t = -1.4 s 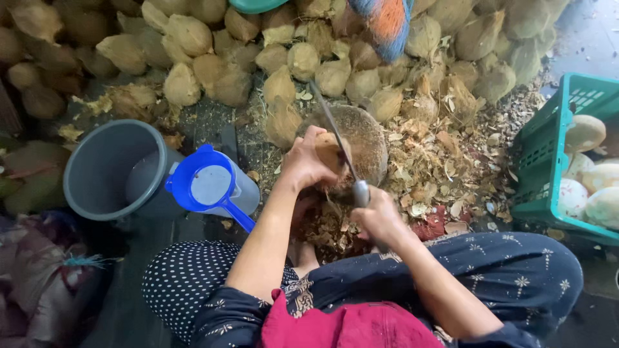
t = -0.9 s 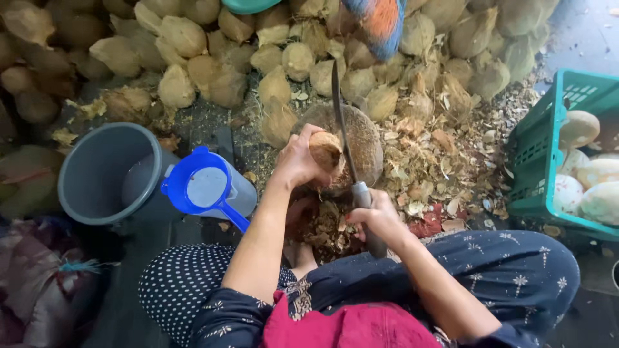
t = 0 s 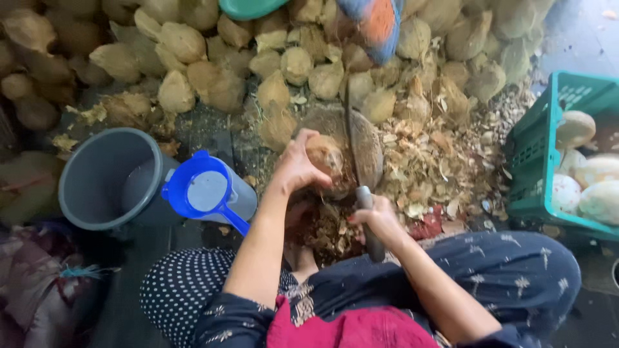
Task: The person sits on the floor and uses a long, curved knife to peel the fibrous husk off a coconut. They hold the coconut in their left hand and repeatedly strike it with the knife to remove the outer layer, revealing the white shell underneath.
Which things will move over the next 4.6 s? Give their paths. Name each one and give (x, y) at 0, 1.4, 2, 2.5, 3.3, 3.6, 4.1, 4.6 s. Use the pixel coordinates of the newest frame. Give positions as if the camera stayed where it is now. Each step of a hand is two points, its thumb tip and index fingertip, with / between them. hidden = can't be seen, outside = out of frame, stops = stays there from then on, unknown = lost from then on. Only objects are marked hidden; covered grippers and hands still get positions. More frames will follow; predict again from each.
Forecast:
long curved knife: (356, 169) (341, 161) (349, 167) (352, 171) (343, 166) (349, 165) (342, 166) (346, 171)
right hand: (352, 222)/(356, 214) (346, 225)/(351, 218) (345, 222)/(351, 215) (348, 217)/(354, 210) (343, 218)/(347, 214) (345, 220)/(352, 214) (339, 223)/(346, 217) (342, 216)/(347, 212)

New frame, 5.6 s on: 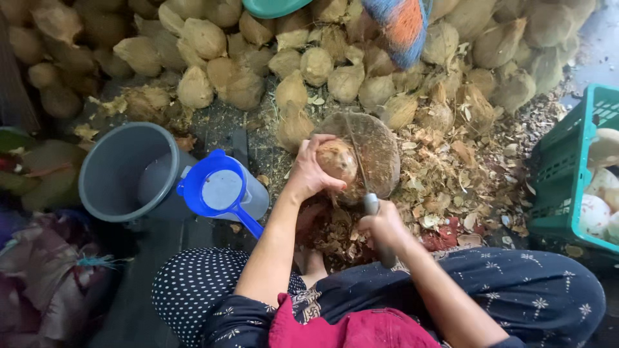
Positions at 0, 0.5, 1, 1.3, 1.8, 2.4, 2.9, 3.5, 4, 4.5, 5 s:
partly husked brown coconut: (335, 161) (336, 163) (339, 162) (335, 162) (335, 162) (335, 161) (333, 160) (348, 160) (345, 159) stops
long curved knife: (365, 183) (374, 163) (367, 167) (359, 170) (360, 171) (361, 176) (356, 180) (379, 159) (380, 154) (378, 158) (367, 159)
left hand: (345, 186)/(333, 137) (351, 192)/(334, 141) (351, 189)/(336, 142) (346, 189)/(338, 144) (348, 188)/(339, 145) (348, 187)/(339, 144) (343, 185)/(334, 143) (361, 185)/(346, 139) (356, 184)/(343, 139) stops
right hand: (359, 227)/(366, 221) (366, 224)/(371, 208) (364, 227)/(366, 210) (356, 222)/(364, 220) (357, 221)/(362, 221) (354, 226)/(360, 224) (353, 225)/(359, 227) (360, 223)/(372, 214) (365, 225)/(375, 219) (361, 225)/(377, 223) (359, 231)/(366, 225)

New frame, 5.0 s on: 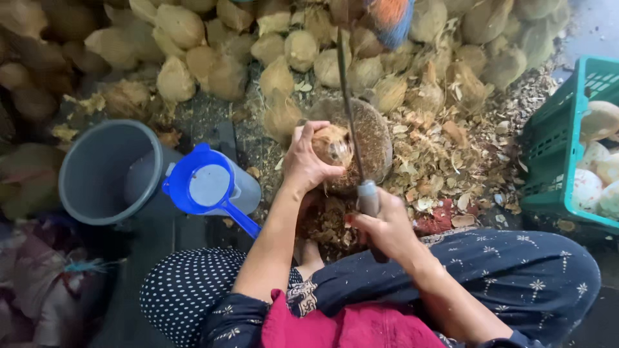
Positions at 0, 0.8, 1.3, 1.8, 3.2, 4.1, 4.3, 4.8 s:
partly husked brown coconut: (331, 148) (330, 148) (331, 147) (328, 147) (321, 150) (318, 149) (316, 148) (323, 148)
long curved knife: (355, 145) (361, 158) (357, 143) (365, 136) (343, 152) (351, 167) (363, 136) (372, 158)
left hand: (343, 173)/(326, 125) (348, 173)/(327, 126) (342, 171)/(326, 126) (342, 171)/(325, 125) (339, 173)/(318, 127) (330, 171)/(313, 126) (329, 174)/(312, 125) (333, 172)/(321, 126)
right hand: (350, 220)/(357, 213) (355, 206)/(364, 202) (357, 211)/(361, 205) (359, 210)/(366, 202) (349, 214)/(354, 198) (347, 210)/(354, 203) (346, 203)/(361, 199) (344, 199)/(357, 202)

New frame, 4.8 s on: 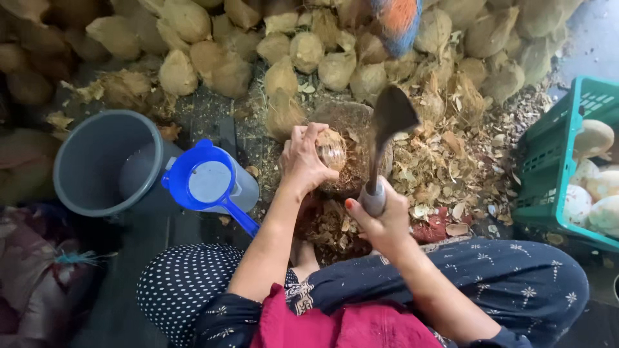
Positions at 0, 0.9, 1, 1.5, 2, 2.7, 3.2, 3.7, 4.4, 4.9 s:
partly husked brown coconut: (326, 151) (320, 143) (322, 143) (319, 142) (317, 141) (318, 143) (317, 146) (312, 148) (314, 148) (316, 151)
long curved knife: (375, 162) (351, 163) (366, 131) (349, 167) (341, 151) (396, 125) (379, 140) (359, 128) (366, 159) (366, 155)
left hand: (335, 175)/(325, 129) (328, 168)/(322, 126) (329, 166)/(323, 124) (326, 167)/(323, 122) (321, 167)/(321, 124) (321, 169)/(317, 123) (322, 175)/(318, 125) (314, 178)/(308, 126) (317, 177)/(313, 124) (317, 177)/(315, 127)
right hand: (346, 201)/(358, 205) (345, 216)/(355, 213) (350, 208)/(360, 203) (341, 212)/(350, 212) (336, 205)/(342, 204) (345, 195)/(357, 195) (340, 201)/(354, 205) (339, 204)/(352, 200) stops

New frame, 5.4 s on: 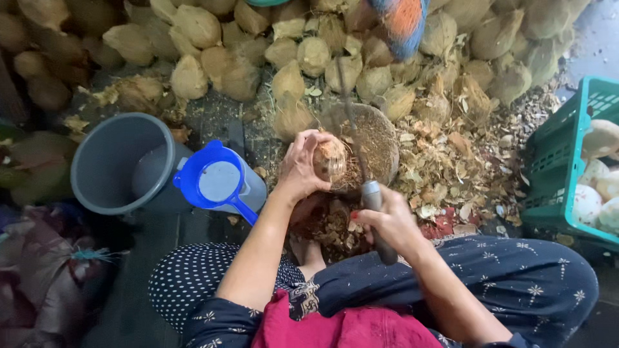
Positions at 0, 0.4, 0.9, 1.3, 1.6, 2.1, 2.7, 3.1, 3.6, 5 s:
long curved knife: (362, 161) (350, 175) (348, 173) (354, 174) (370, 173) (361, 178) (354, 176) (353, 177) (353, 161) (366, 153)
left hand: (329, 188)/(328, 140) (327, 187)/(324, 138) (326, 185)/(318, 137) (338, 184)/(321, 135) (342, 181)/(330, 135) (338, 185)/(325, 139) (337, 186)/(323, 141) (336, 187)/(323, 140) (329, 188)/(318, 140) (334, 184)/(325, 136)
right hand: (354, 220)/(360, 208) (344, 219)/(350, 213) (341, 218)/(345, 217) (353, 224)/(357, 215) (354, 201)/(364, 193) (347, 209)/(353, 196) (348, 219)/(351, 216) (347, 212)/(353, 211) (344, 216)/(355, 209) (358, 221)/(364, 207)

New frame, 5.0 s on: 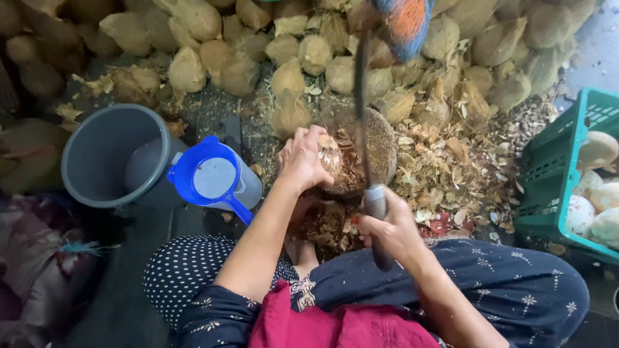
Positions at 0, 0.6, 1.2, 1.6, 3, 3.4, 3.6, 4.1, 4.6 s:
long curved knife: (365, 155) (374, 154) (346, 170) (388, 143) (348, 175) (387, 154) (348, 170) (352, 180) (348, 170)
right hand: (354, 223)/(360, 209) (344, 209)/(357, 208) (335, 218)/(342, 219) (347, 202)/(359, 200) (339, 213)/(345, 214) (355, 203)/(366, 205) (338, 219)/(344, 215) (343, 221)/(348, 213) (340, 218)/(346, 217)

